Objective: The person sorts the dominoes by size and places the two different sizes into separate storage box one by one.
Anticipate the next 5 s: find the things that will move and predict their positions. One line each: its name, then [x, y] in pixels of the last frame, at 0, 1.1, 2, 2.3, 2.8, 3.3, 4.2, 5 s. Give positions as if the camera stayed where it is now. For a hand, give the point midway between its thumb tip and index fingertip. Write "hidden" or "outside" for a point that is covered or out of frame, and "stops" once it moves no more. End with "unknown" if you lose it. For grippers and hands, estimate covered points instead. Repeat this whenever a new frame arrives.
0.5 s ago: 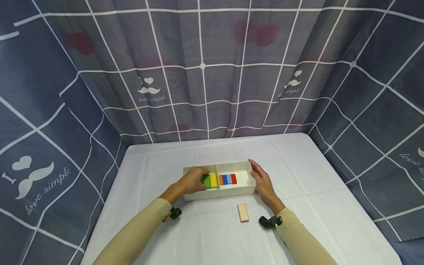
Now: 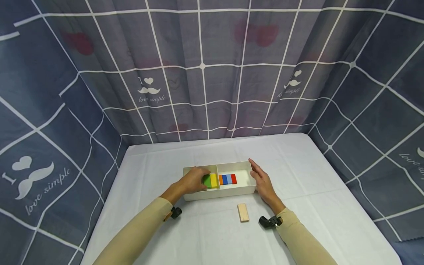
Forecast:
left hand: [208, 183] [211, 183] [226, 184] [234, 192] [239, 203] [240, 209] [243, 213] [244, 214]

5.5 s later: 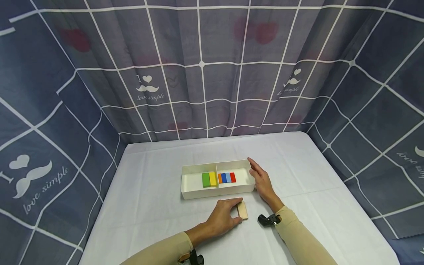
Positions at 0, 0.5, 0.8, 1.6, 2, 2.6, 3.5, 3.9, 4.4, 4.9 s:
large plain wooden domino: [242, 211] [242, 210] [239, 208] [232, 205] [224, 202] [204, 177] [194, 177] [197, 179] stops
left hand: [242, 212] [242, 211] [238, 209] [231, 206] [223, 203] [201, 179] [194, 178] [197, 179] [200, 182] [200, 183]

